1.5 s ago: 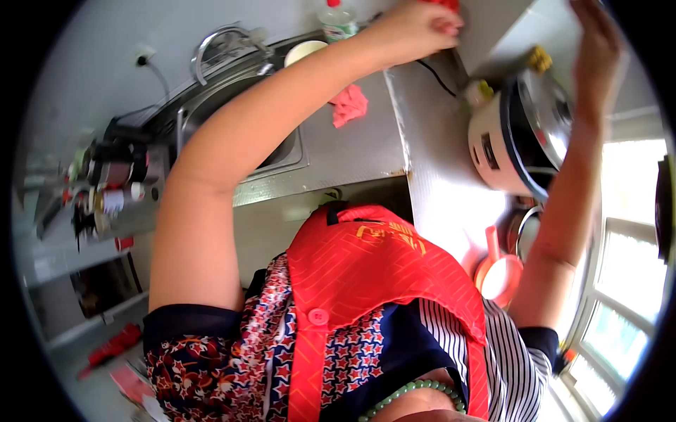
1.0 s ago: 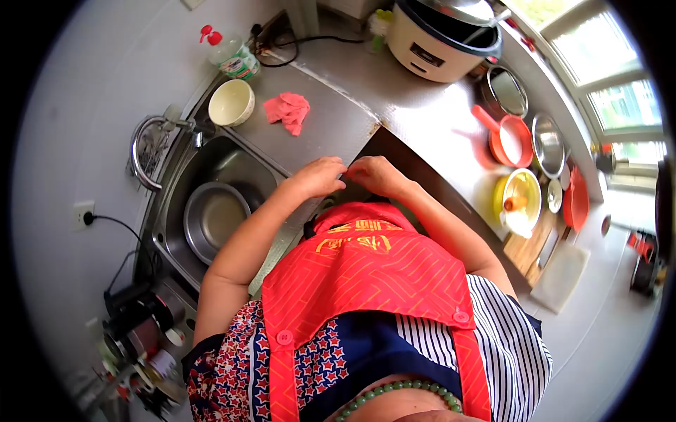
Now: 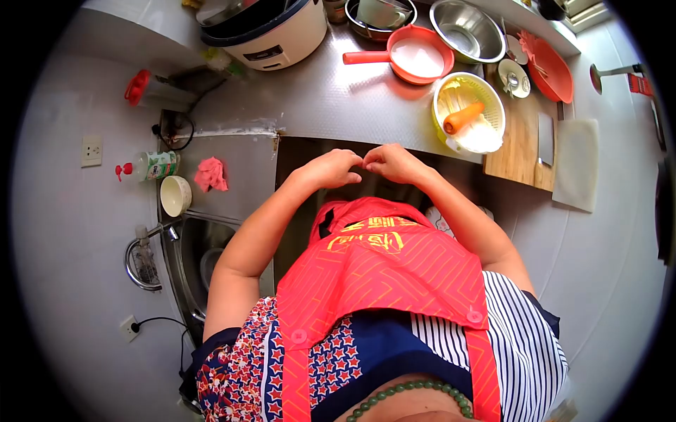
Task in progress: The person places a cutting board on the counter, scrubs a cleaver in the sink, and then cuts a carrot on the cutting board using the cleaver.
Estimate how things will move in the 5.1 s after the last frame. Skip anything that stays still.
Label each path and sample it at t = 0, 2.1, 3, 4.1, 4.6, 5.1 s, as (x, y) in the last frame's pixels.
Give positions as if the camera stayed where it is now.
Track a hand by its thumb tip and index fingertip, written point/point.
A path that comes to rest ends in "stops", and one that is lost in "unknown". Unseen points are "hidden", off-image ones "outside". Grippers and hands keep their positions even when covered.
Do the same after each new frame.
white plastic cutting board: (576, 164) (576, 164) (576, 164) (562, 161) (419, 178) (334, 167)
metal rice cooker lid: (220, 8) (256, 7) stops
left hand: (356, 180)/(359, 166) outside (527, 193)/(537, 181) (515, 147)/(511, 99) (350, 167)/(350, 161) (286, 185)/(281, 175)
right hand: (368, 167)/(364, 164) outside (573, 197)/(575, 200) (593, 212)/(597, 202) (470, 209)/(467, 199) (398, 161)/(397, 155)

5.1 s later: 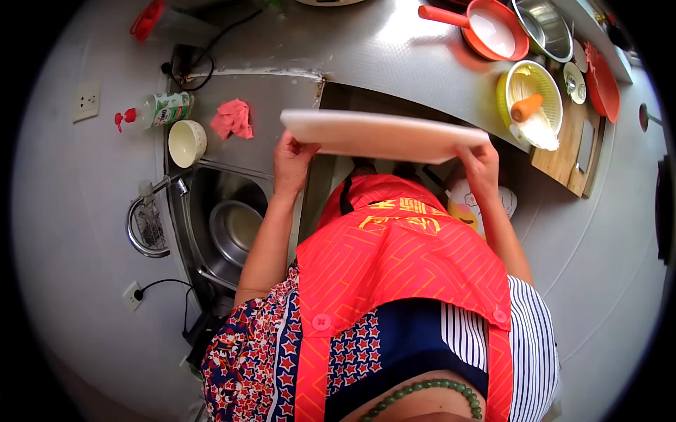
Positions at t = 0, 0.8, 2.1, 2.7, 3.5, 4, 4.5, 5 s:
white plastic cutting board: (382, 135) (316, 113) (282, 203) (397, 128) (453, 92) (494, 94) (388, 120) (388, 120)
cleaver with wooden handle: (584, 148) (584, 148) (584, 148) (584, 148) (584, 148) (584, 148) (606, 158) (610, 167)
left hand: (316, 143)/(312, 131) (275, 130)/(277, 120) (271, 213)/(268, 198) (344, 142)/(330, 109) (393, 110)/(376, 81) (480, 140)/(489, 121) (571, 161)/(579, 157) (557, 157)/(563, 152)
right hand: (456, 145)/(455, 136) (381, 92)/(386, 75) (367, 165)/(364, 155) (478, 144)/(474, 131) (481, 139)/(489, 127) (525, 174)/(524, 167) (591, 187)/(596, 186) (593, 189)/(593, 188)

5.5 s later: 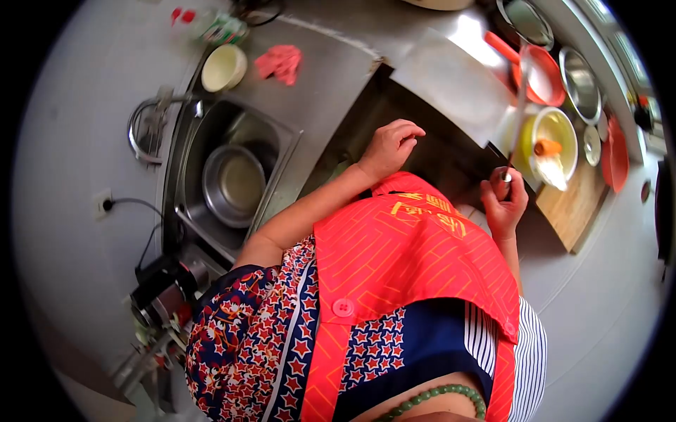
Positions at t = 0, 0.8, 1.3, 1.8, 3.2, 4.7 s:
cleaver with wooden handle: (519, 116) (247, 124) (234, 166) (236, 147) hidden (230, 161)
left hand: (413, 140)/(419, 135) (257, 170)/(265, 163) (240, 141)/(227, 135) (244, 166)/(254, 157) unknown
right hand: (483, 182)/(496, 175) (279, 132)/(283, 131) (255, 176)/(254, 166) (263, 158)/(263, 146) unknown

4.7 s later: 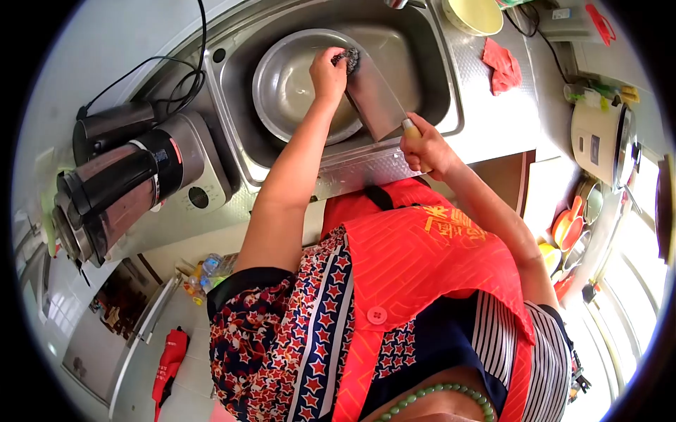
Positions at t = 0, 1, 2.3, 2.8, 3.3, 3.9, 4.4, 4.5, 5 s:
cleaver with wooden handle: (375, 98) (385, 84) (349, 86) (363, 81) (390, 86) (390, 74) (415, 81) (421, 77) (448, 100)
steel wool scrubber: (348, 60) (377, 118) (397, 92) (392, 99) (342, 102) (272, 19) outside stops
left hand: (349, 61)/(345, 54) (367, 123)/(373, 116) (387, 87)/(384, 79) (386, 95)/(383, 87) (324, 98)/(327, 96) (260, 18)/(257, 5) (367, 22)/(356, 24) (354, 53)/(344, 57) (340, 83)/(348, 64)
right hand: (403, 145)/(396, 117) (411, 130)/(410, 110) (408, 132)/(385, 122) (413, 127)/(392, 119) (430, 128)/(409, 118) (437, 140)/(421, 112) (445, 149)/(440, 120) (447, 147)/(444, 121) (459, 165)/(461, 138)

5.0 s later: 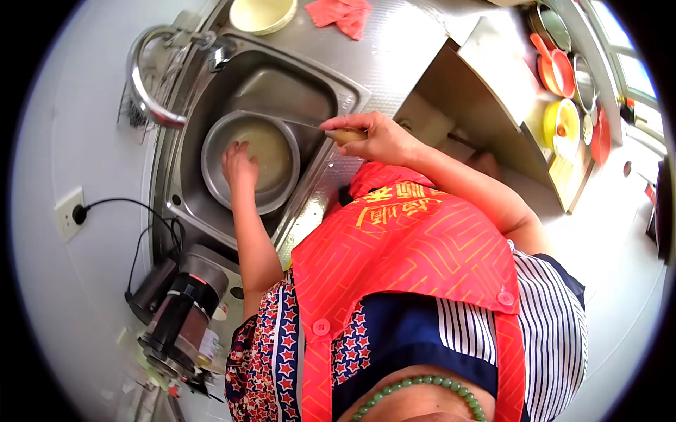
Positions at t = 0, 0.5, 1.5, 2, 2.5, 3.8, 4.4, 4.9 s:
cleaver with wooden handle: (283, 119) (472, 108) (557, 155) (575, 132) (583, 172) (593, 141) (580, 101) (502, 79)
carrot: (561, 131) (561, 131) (561, 131) (561, 131) (561, 131) (547, 102) (465, 53) (461, 46)
left hand: (250, 155)/(243, 138) (365, 101)/(357, 73) (522, 156)/(527, 145) (539, 146)/(551, 144) (547, 170)/(555, 172) (547, 100)/(541, 96) (455, 60)/(460, 48) (456, 49)/(467, 53)
right hand: (345, 150)/(326, 128) (486, 169)/(481, 141) (560, 220)/(563, 199) (559, 192)/(569, 178) (560, 205)/(571, 199) (588, 188)/(591, 175) (553, 127)/(558, 114) (503, 109)/(504, 106)

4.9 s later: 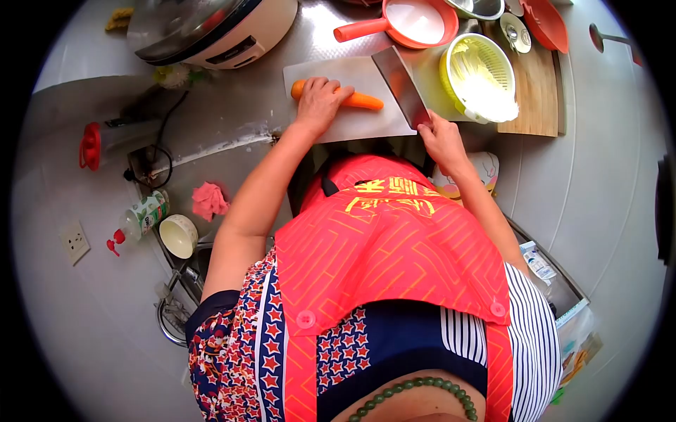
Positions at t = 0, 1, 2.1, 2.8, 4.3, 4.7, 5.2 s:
cleaver with wooden handle: (400, 87) (377, 92) (369, 93) (365, 97) (361, 111) (364, 113) (353, 111)
carrot: (337, 96) (334, 101) (328, 103) (324, 107) (316, 113) stops
left hand: (337, 99)/(349, 90) (307, 108)/(302, 86) (357, 112)/(361, 108) (358, 114)/(363, 112) (353, 120)/(360, 118) (350, 121)/(356, 119) (350, 124)/(356, 122)
right hand: (420, 125)/(422, 113) (405, 124)/(400, 112) (398, 126)/(393, 114) (397, 128)/(386, 116) (400, 136)/(390, 130) (402, 139)/(390, 131) (389, 138)/(382, 132)

